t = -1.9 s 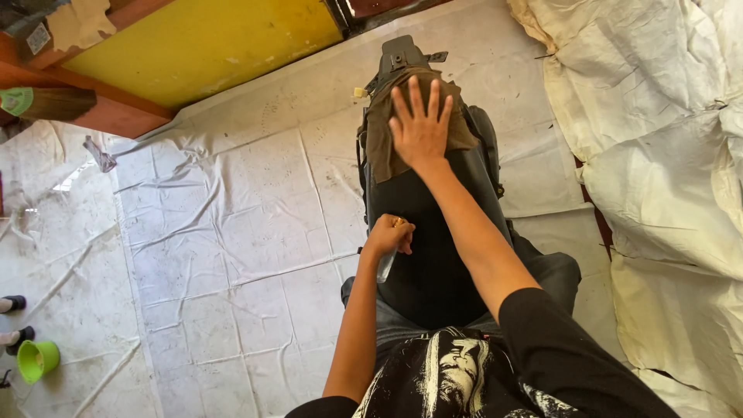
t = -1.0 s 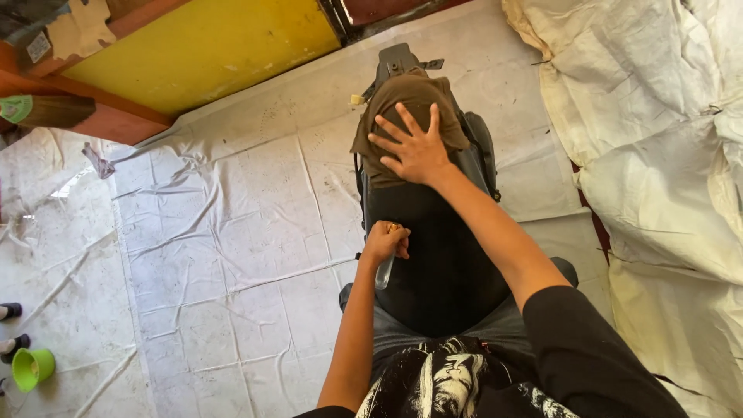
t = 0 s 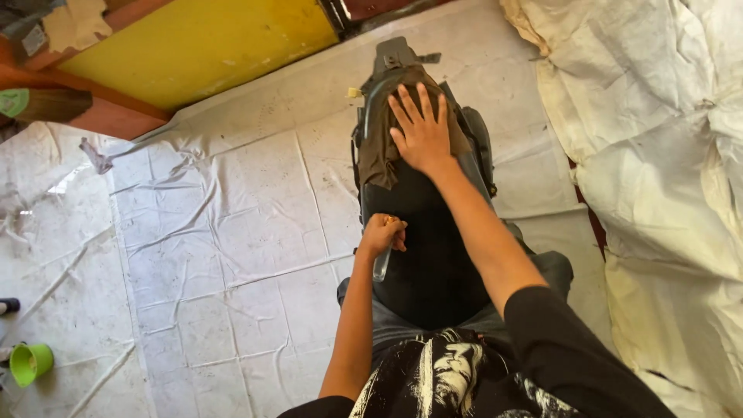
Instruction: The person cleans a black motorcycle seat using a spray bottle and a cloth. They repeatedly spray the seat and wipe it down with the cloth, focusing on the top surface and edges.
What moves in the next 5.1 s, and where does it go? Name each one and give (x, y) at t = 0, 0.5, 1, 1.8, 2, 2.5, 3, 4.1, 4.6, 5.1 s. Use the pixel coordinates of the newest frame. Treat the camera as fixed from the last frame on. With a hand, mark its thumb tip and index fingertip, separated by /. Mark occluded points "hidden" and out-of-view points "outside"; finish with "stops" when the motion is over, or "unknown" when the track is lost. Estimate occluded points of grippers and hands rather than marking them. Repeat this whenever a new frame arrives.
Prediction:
brown cloth: (406, 121) (420, 130) (419, 144) (426, 152) (423, 148) (422, 150) (405, 164) (417, 162) (402, 169) (418, 165)
right hand: (392, 128)/(387, 97) (397, 161)/(383, 140) (393, 182)/(377, 158) (394, 181)/(381, 159) (388, 162)/(385, 136) (386, 185)/(366, 172) (395, 173)/(384, 148) (400, 190)/(385, 171) (393, 184)/(386, 152) (404, 167)/(405, 137)

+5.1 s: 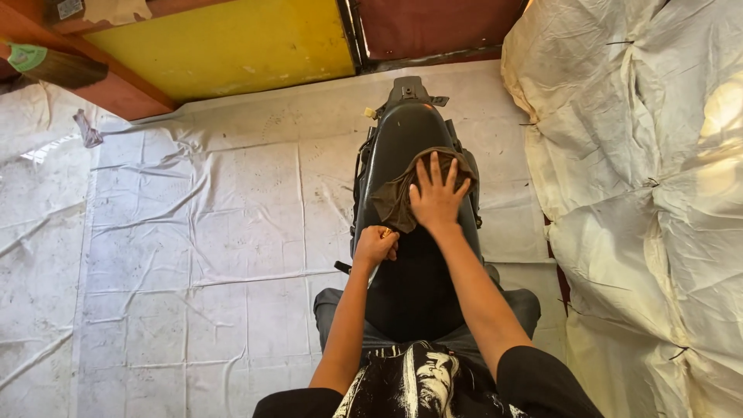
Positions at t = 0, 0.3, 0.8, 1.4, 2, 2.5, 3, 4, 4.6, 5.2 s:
brown cloth: (425, 188) (419, 189) (426, 178) (409, 184) (421, 175) (430, 199) (421, 197) (416, 179) (415, 182) (421, 191)
right hand: (412, 188)/(417, 161) (402, 199)/(399, 174) (411, 177)/(419, 150) (394, 203)/(385, 183) (405, 185)/(405, 157) (405, 232)/(394, 207) (407, 216)/(404, 189) (388, 189)/(391, 169) (401, 191)/(403, 169) (401, 197)/(400, 178)

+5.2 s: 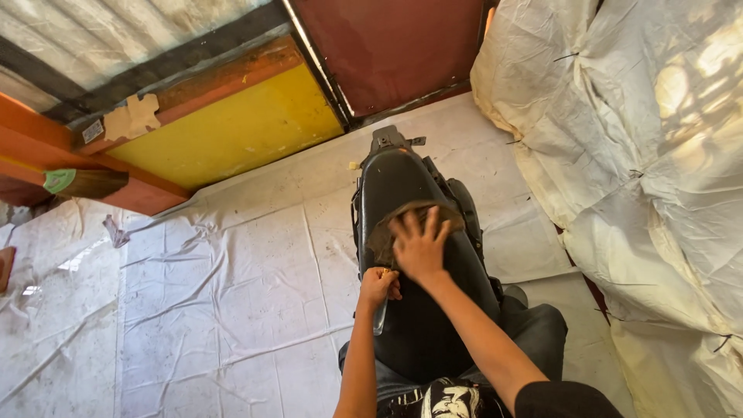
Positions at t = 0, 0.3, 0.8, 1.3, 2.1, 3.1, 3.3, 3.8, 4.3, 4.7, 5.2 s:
brown cloth: (412, 230) (411, 224) (413, 226) (417, 229) (401, 230) (423, 213) (419, 219) stops
small clear spray bottle with gold top: (380, 309) (378, 308) (378, 305) (377, 304) (381, 326) (381, 320) (379, 317) (386, 321) stops
left hand: (396, 274)/(396, 287) (395, 273)/(394, 285) (394, 268)/(393, 281) (392, 268)/(391, 279) (390, 286)/(393, 299) (386, 283)/(391, 298) (382, 283)/(387, 298) (388, 280)/(392, 294) (390, 283)/(395, 295) (392, 284)/(397, 296) (388, 279)/(392, 291)
right hand: (395, 239)/(390, 222) (406, 225)/(404, 205) (407, 235)/(403, 218) (400, 262)/(388, 246) (384, 253)/(374, 235) (426, 212)/(437, 189) (408, 247)/(402, 227) (412, 227)/(411, 213) (412, 226)/(409, 210) (398, 238)/(393, 224) (407, 239)/(403, 224)

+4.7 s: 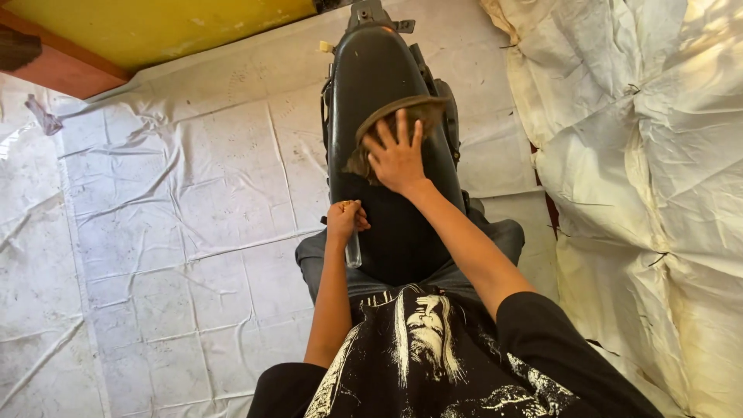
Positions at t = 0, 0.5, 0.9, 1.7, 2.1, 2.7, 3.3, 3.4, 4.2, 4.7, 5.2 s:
brown cloth: (391, 135) (390, 133) (381, 138) (383, 143) (379, 128) (368, 128) (360, 133) (364, 140) (372, 67) (379, 86) (379, 73)
small clear spray bottle with gold top: (352, 240) (348, 237) (347, 234) (343, 206) (306, 154) (258, 158) (271, 166) (275, 173) (324, 153) (336, 205) (357, 206)
left hand: (358, 202)/(362, 214) (354, 197)/(358, 209) (353, 193)/(357, 205) (343, 170)/(330, 162) (324, 131)/(317, 135) (284, 135)/(275, 124) (280, 134)/(280, 118) (284, 139)/(285, 128) (354, 107)/(344, 89) (367, 170)/(361, 154) (380, 173)/(382, 186)
right hand: (369, 153)/(365, 137) (378, 155)/(376, 137) (371, 153)/(371, 132) (373, 163)/(379, 137) (410, 128)/(408, 107) (440, 124)/(427, 106) (428, 140)/(429, 125) (435, 153)/(422, 129) (373, 72)/(370, 60) (373, 95)/(358, 70) (374, 84)/(355, 58)

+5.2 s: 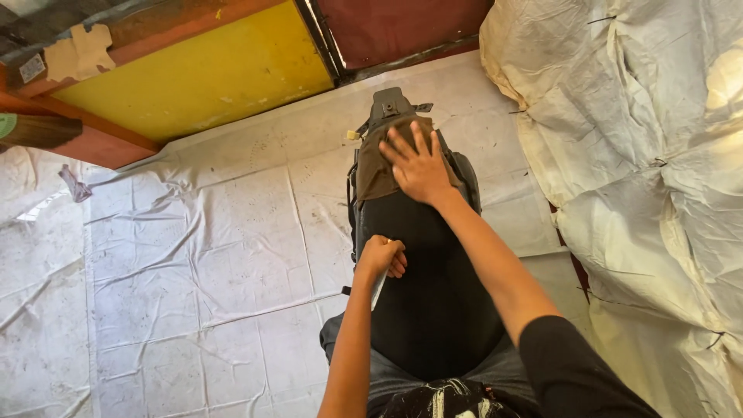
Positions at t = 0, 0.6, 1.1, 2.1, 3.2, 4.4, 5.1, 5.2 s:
brown cloth: (401, 157) (391, 158) (387, 156) (398, 165) (396, 163) (398, 169) (410, 179) (411, 182)
small clear spray bottle with gold top: (378, 282) (376, 283) (376, 283) (372, 279) (370, 279) (368, 278) stops
left hand: (402, 249)/(404, 262) (396, 245)/(399, 261) (398, 245)/(400, 261) (391, 243)/(393, 257) (390, 242)/(393, 256) (383, 238)/(389, 250) stops
right hand: (395, 167)/(378, 144) (390, 169)/(373, 157) (393, 155)/(380, 135) (388, 177)/(379, 161) (392, 182)/(373, 158) (418, 183)/(398, 159) (390, 190)/(386, 160) (396, 181)/(406, 153)

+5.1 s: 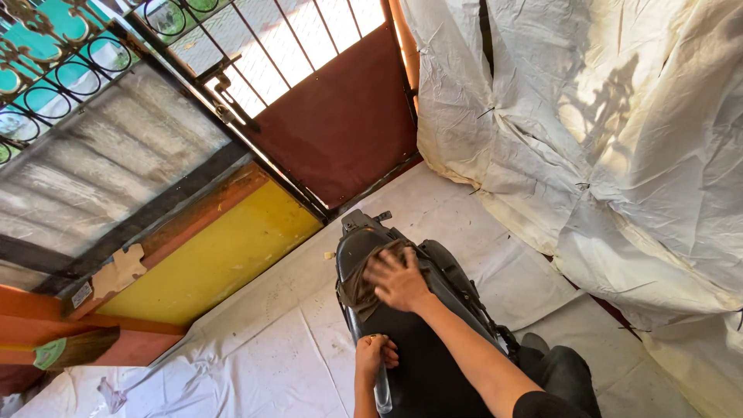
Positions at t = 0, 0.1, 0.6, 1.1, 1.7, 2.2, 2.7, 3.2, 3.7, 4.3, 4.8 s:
right hand: (373, 291)/(362, 267) (374, 282)/(376, 256) (374, 320)/(357, 290) (371, 311)/(352, 286) (368, 314)/(364, 281) (375, 331)/(359, 307) (372, 299)/(367, 270) (373, 294)/(375, 261) (359, 320)/(352, 299) (374, 288)/(367, 266) (356, 307)/(351, 272)

